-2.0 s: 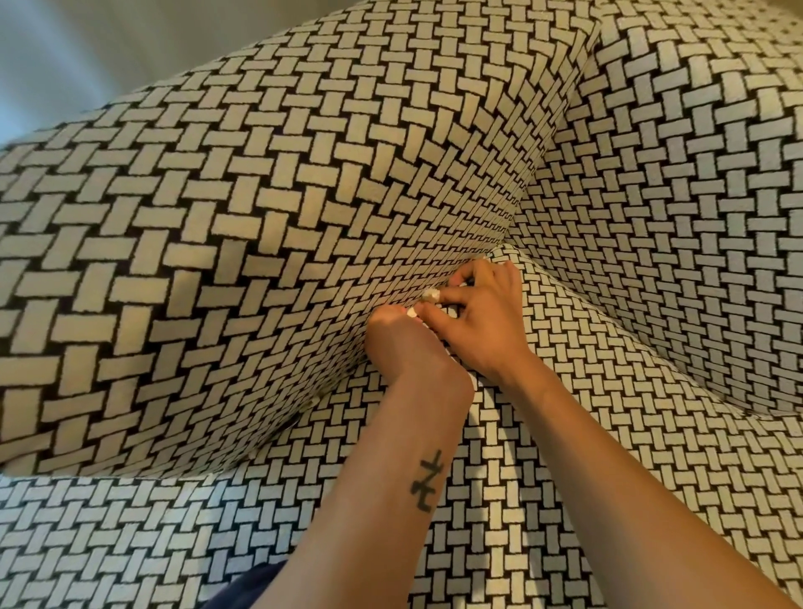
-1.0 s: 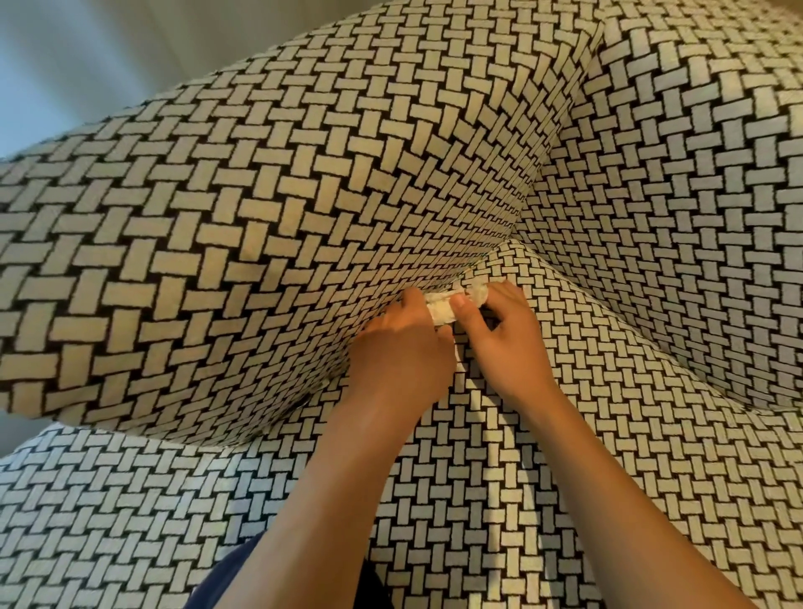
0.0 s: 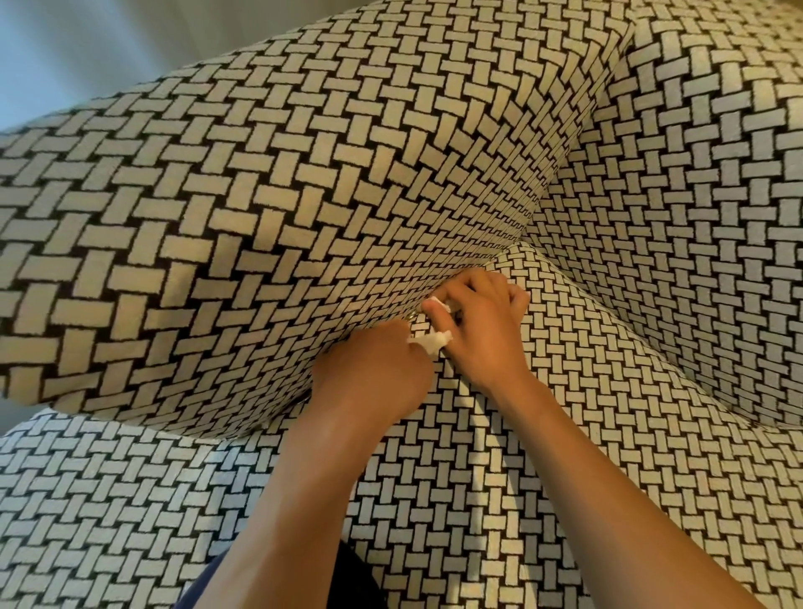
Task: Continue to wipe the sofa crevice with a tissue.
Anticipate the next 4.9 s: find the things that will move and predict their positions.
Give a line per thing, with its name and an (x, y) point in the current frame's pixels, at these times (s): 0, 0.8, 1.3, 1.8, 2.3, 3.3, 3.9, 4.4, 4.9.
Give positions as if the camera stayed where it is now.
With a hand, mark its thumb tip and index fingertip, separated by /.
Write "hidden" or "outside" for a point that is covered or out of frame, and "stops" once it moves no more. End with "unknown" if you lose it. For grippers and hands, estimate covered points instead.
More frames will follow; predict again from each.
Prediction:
crumpled white tissue wad: (432, 339) (442, 329) (441, 329) (424, 339) (410, 350) (407, 358) (404, 358) (403, 366) (409, 421)
left hand: (408, 340)/(412, 352) (422, 318)/(436, 320) (410, 340)/(423, 330) (402, 349)/(412, 334) (393, 348)/(411, 340) (384, 357)/(393, 352) (387, 360)/(389, 349) (385, 355)/(414, 355) (392, 379)/(433, 405)
right hand: (428, 300)/(431, 307) (457, 316)/(456, 322) (460, 327)/(454, 307) (421, 320)/(425, 297) (392, 314)/(436, 307) (408, 303)/(412, 310) (414, 306)/(418, 305) (436, 310)/(426, 315) (427, 411)/(409, 372)

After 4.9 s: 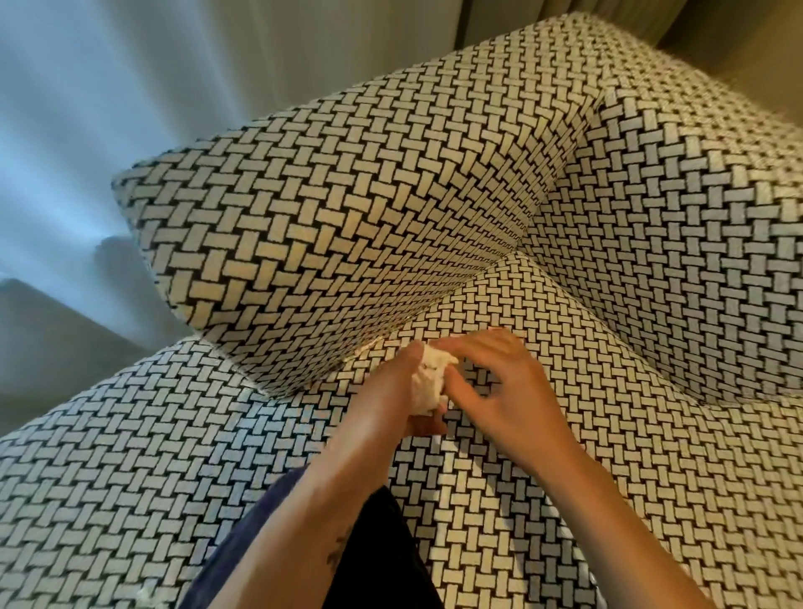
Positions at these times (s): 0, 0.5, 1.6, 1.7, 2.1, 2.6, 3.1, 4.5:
crumpled white tissue wad: (430, 378) (390, 352) (386, 331) (400, 326) (507, 307) (652, 260) (725, 233) outside
small silver coin: hidden hidden (427, 331) (441, 342) (610, 365) outside outside outside
left hand: (419, 344)/(448, 368) (378, 352)/(389, 341) (381, 331)/(401, 339) (405, 336)/(420, 331) (572, 330)/(551, 333) (774, 248)/(754, 270) outside outside
right hand: (444, 371)/(432, 341) (413, 333)/(417, 314) (433, 329)/(428, 333) (449, 340)/(442, 337) (629, 370)/(614, 358) outside outside outside

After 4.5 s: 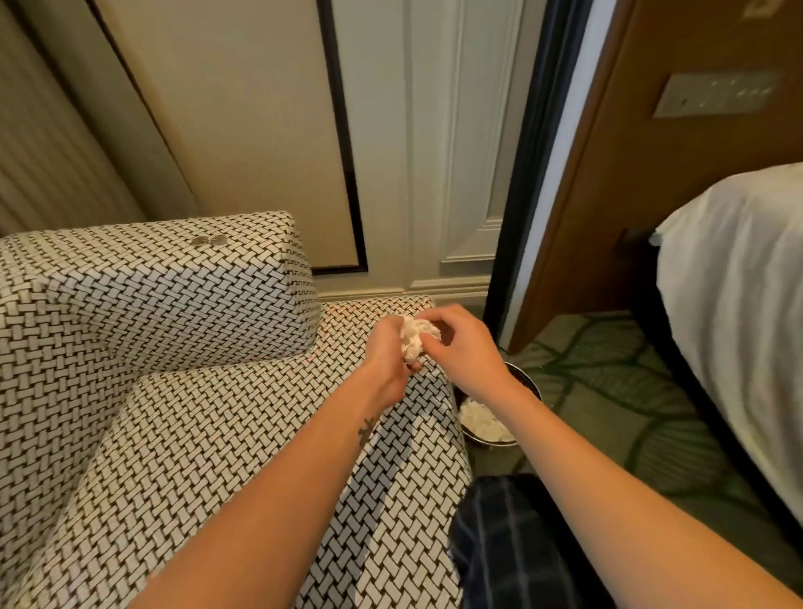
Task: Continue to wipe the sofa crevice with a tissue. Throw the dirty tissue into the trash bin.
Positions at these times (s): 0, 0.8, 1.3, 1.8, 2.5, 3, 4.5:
crumpled white tissue wad: (417, 337) (492, 391) (483, 423) (483, 423) hidden hidden hidden
left hand: (401, 326)/(422, 329) (497, 375)/(495, 370) (480, 369)/(486, 379) (419, 363)/(440, 372) (57, 528)/(80, 519) outside/(26, 591) (6, 602)/outside
right hand: (423, 336)/(414, 319) (519, 385)/(516, 370) (525, 396)/(520, 383) (460, 375)/(450, 368) (81, 516)/(70, 514) (23, 556)/(13, 549) (6, 591)/(84, 529)

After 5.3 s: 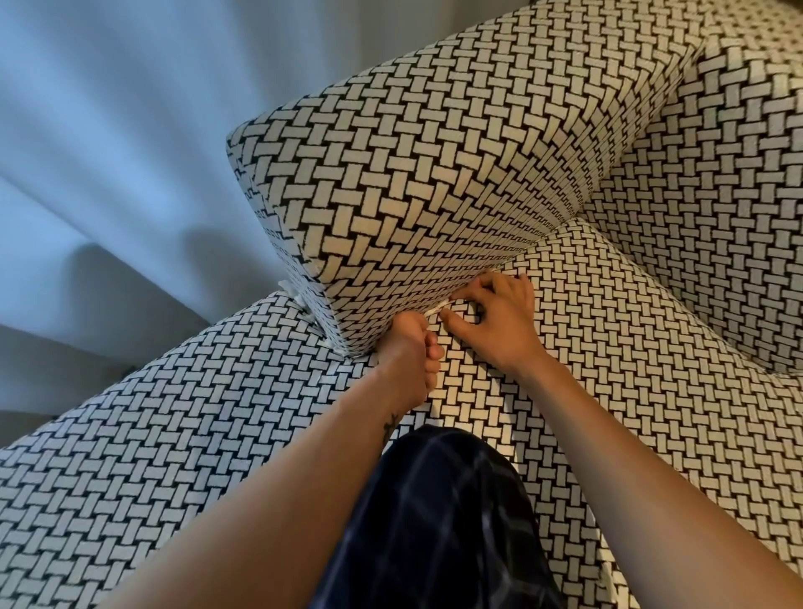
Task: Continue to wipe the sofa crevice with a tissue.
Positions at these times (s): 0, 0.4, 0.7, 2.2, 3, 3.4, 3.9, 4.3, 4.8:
bunch of torn white tissue strips: (435, 309) hidden hidden (410, 352) (402, 357) stops
left hand: (427, 333)/(431, 336) (451, 316)/(464, 324) (452, 315)/(464, 324) (407, 335)/(448, 338) (399, 338)/(442, 348) stops
right hand: (442, 309)/(452, 296) (459, 298)/(480, 281) (441, 296)/(477, 291) (415, 352)/(402, 330) (421, 309)/(448, 305) (426, 310)/(444, 299) (429, 307)/(440, 302) (433, 310)/(440, 313) (437, 329)/(433, 317)

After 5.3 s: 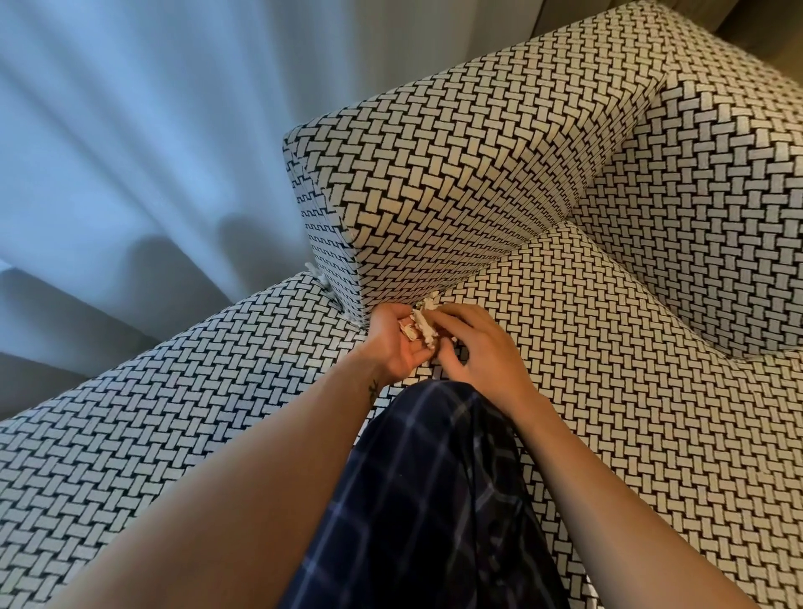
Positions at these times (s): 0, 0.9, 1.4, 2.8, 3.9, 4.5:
bunch of torn white tissue strips: (419, 326) (413, 333) (412, 333) (416, 330) (416, 338) (407, 346)
left hand: (411, 314)/(437, 317) (406, 314)/(441, 320) (411, 314)/(437, 319) (417, 319)/(451, 318) (417, 316)/(442, 319) (392, 326)/(431, 334)
right hand: (442, 340)/(430, 313) (454, 295)/(466, 289) (417, 298)/(444, 301) (445, 319)/(430, 312) (427, 307)/(427, 303) (420, 303)/(433, 293)

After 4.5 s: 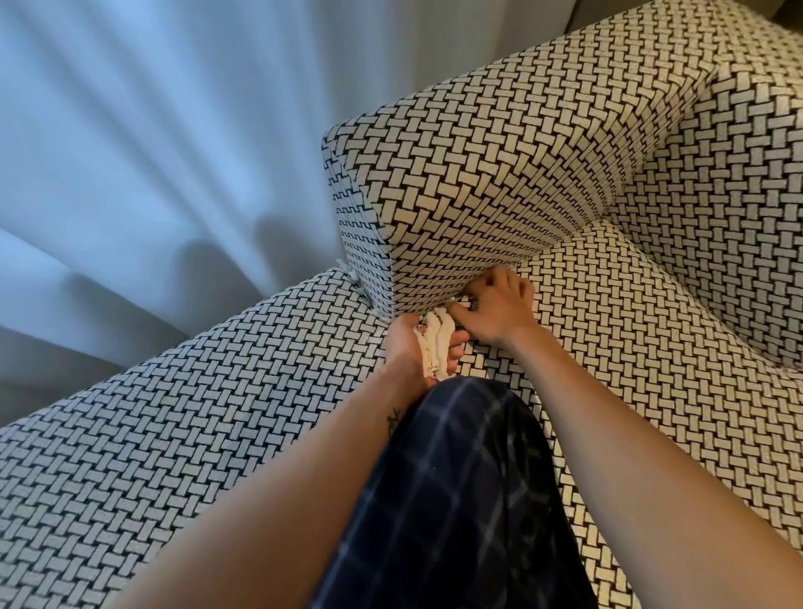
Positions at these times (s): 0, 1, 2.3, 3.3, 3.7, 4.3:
bunch of torn white tissue strips: (435, 343) (429, 344) (419, 347) stops
left hand: (421, 323)/(460, 332) (415, 323)/(450, 329) (407, 323)/(447, 334) (411, 321)/(445, 335) (406, 321)/(441, 333) (405, 324)/(446, 332)
right hand: (450, 301)/(462, 291) (454, 299)/(456, 301) (452, 307)/(454, 311) (512, 344)/(517, 346) (503, 332)/(506, 333) (432, 302)/(455, 307)

